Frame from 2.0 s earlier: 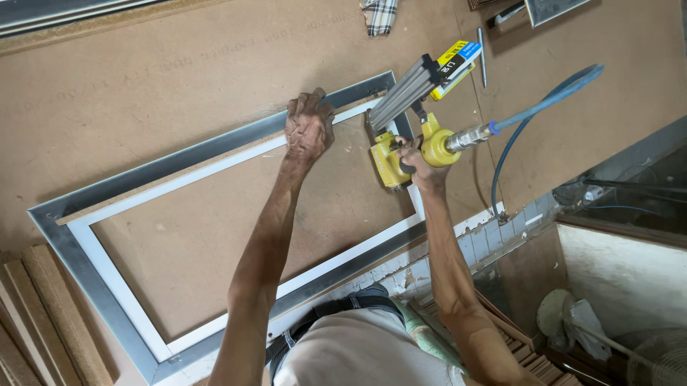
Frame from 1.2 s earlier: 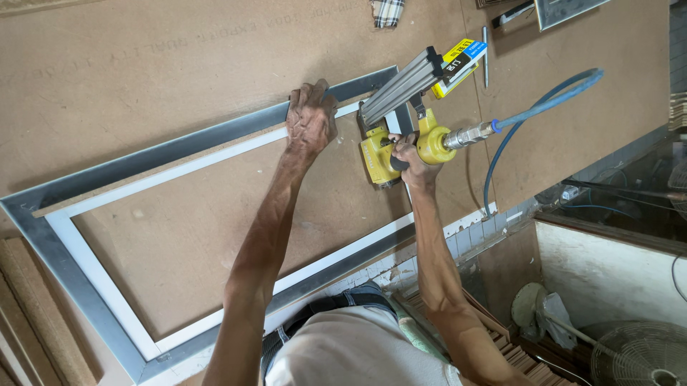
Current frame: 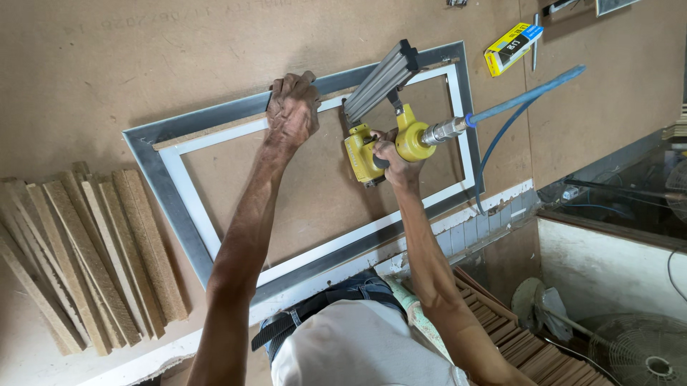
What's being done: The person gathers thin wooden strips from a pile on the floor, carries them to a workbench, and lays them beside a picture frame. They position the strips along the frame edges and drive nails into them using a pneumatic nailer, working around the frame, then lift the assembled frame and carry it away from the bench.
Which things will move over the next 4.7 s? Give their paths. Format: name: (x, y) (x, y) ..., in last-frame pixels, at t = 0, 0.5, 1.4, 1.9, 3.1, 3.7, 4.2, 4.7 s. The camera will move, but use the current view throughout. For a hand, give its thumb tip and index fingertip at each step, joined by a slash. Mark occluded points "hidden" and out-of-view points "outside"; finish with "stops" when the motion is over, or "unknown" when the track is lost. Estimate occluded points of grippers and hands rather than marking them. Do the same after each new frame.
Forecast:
yellow pneumatic nailer: (382, 129) (300, 145) (325, 148) (315, 135) (223, 121) (218, 123) (218, 124) (256, 199)
grey and white picture frame: (317, 174) (313, 184) (315, 180) (315, 180) (295, 190) stops
short wooden strip: (157, 244) (157, 244) (157, 244) (130, 236) (183, 220) (182, 222) (182, 221) (201, 250)
left hand: (319, 103)/(317, 96) (221, 127)/(222, 118) (202, 152)/(196, 136) (148, 227)/(137, 221) (200, 204)/(192, 201) (205, 206)/(195, 202) (204, 205)/(194, 202) (225, 246)/(208, 243)
right hand: (383, 145)/(387, 141) (306, 164)/(311, 151) (331, 166)/(333, 151) (319, 150)/(322, 141) (256, 133)/(258, 128) (253, 135)/(251, 132) (258, 138)/(258, 133) (284, 208)/(286, 207)

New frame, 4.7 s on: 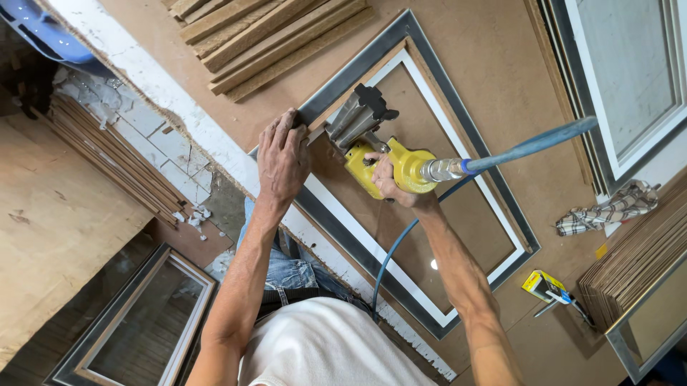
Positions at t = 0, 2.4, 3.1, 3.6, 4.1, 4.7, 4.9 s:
yellow pneumatic nailer: (381, 152) (467, 368) (467, 377) outside (479, 385) stops
grey and white picture frame: (406, 180) hidden (447, 257) stops
long wooden strip: (468, 145) hidden (365, 293) stops
short wooden strip: (327, 121) hidden (483, 321) stops
long wooden strip: (560, 91) (560, 91) (560, 91) (547, 113) (467, 198) (473, 206) (472, 207)
right hand: (382, 180)/(386, 181) (470, 365)/(475, 370) (465, 378)/(472, 384) outside outside outside (483, 384)/outside

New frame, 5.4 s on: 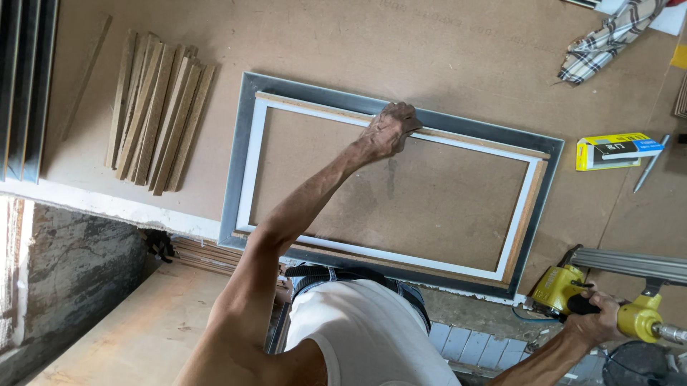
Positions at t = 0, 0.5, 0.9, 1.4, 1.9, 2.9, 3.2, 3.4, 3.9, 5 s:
yellow pneumatic nailer: (603, 295) (596, 294) (595, 299) (597, 295) (536, 208) (496, 200) (478, 192) (460, 185) (461, 190) (529, 214)
grey and white picture frame: (389, 191) (389, 191) (389, 191) (389, 191) (363, 185) (355, 188) (352, 190) (357, 189) (356, 194) (354, 182)
long wooden strip: (403, 124) (423, 125) (428, 132) (418, 128) (390, 125) (379, 124) (378, 123) (382, 123) (383, 126) (378, 130)
left hand: (408, 129)/(418, 123) (408, 130)/(415, 125) (455, 149)/(462, 135) (459, 145)/(462, 139) (461, 148)/(464, 143) (453, 148)/(457, 139) (423, 140)/(428, 132) (416, 137)/(417, 132) (413, 140)/(417, 137) (484, 161)/(486, 155)
right hand: (605, 296)/(623, 299) (596, 296)/(633, 297) (594, 301)/(610, 302) (590, 302)/(606, 305) (530, 219)/(542, 217) (487, 218)/(494, 219) (468, 209)/(476, 206) (454, 203)/(459, 202) (449, 209)/(457, 206) (515, 228)/(522, 235)

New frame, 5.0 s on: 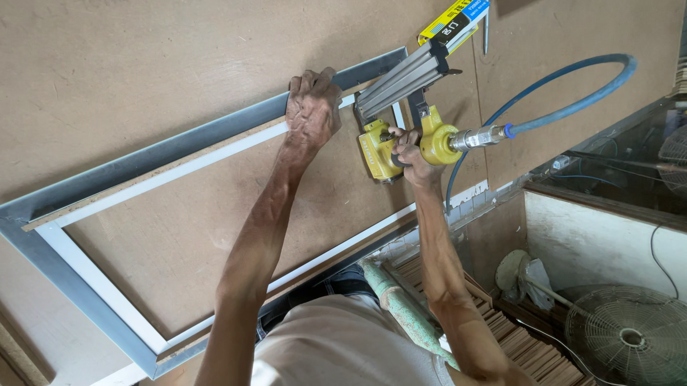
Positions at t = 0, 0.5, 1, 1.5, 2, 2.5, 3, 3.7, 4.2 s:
yellow pneumatic nailer: (406, 129) (407, 131) (377, 153) (240, 185) (229, 196) (270, 182) (262, 154) (228, 165) (240, 159)
grey and white picture frame: (231, 209) (234, 209) (258, 204) (260, 212) (259, 217) (255, 199) stops
long wooden strip: (209, 146) (213, 147) (218, 141) (215, 139) (212, 139) (202, 133) stops
left hand: (339, 100)/(337, 93) (338, 101)/(337, 95) (265, 124)/(263, 111) (132, 170)/(127, 162) (140, 173)/(141, 163) (113, 195)/(99, 178) (30, 271)/(3, 264) outside (2, 270)/outside
right hand: (402, 148)/(411, 153) (404, 151)/(412, 154) (373, 172)/(382, 168) (248, 208)/(253, 202) (236, 221)/(237, 218) (280, 201)/(280, 187) (271, 170)/(270, 157) (242, 177)/(244, 174) (254, 172)/(255, 171)

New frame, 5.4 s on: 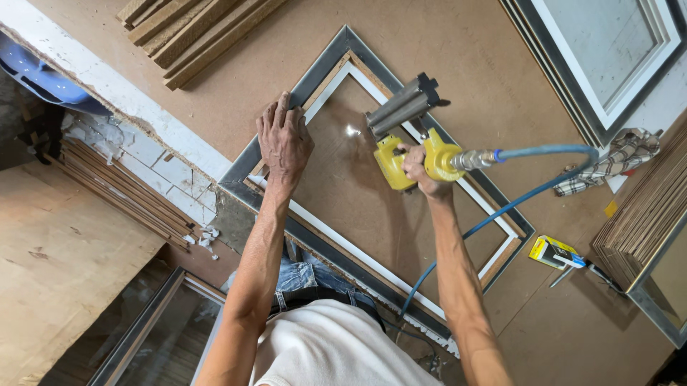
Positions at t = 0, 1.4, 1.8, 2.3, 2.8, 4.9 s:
yellow pneumatic nailer: (413, 145) (360, 149) (334, 163) (340, 167) (467, 269) (510, 302)
grey and white picture frame: (376, 188) (374, 187) (376, 190) (380, 191) (383, 182) (155, 353)
long wooden strip: (343, 255) (343, 255) (343, 255) (343, 255) (351, 256) (188, 370)
short wooden strip: (494, 270) (494, 270) (494, 270) (494, 270) (501, 273) (174, 314)
long wooden strip: (438, 145) (438, 145) (438, 145) (438, 145) (438, 141) outside
short wooden strip: (301, 116) (295, 121) (288, 125) (295, 122) (309, 109) (112, 354)
left hand: (299, 117)/(298, 109) (291, 145)/(285, 125) (286, 163)/(270, 148) (286, 164)/(273, 149) (274, 150)/(266, 123) (149, 383)/outside
right hand: (410, 166)/(418, 167) (366, 175)/(373, 176) (343, 189)/(350, 192) (348, 192)/(354, 193) (468, 284)/(470, 284) (542, 341)/(529, 344)

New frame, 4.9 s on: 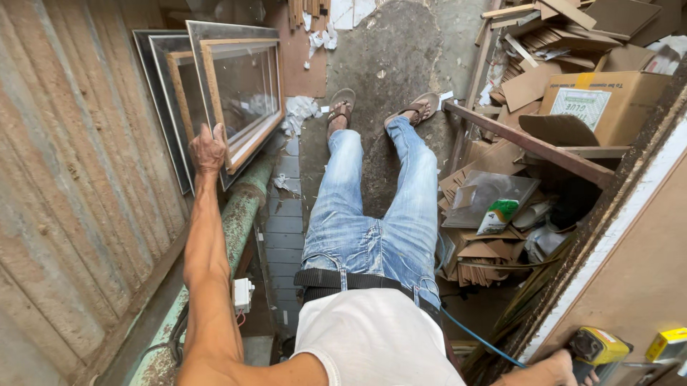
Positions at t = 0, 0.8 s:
yellow pneumatic nailer: (596, 354) (576, 355)
left hand: (221, 112)/(211, 124) (558, 27)/(559, 20)
right hand: outside outside/(576, 380)

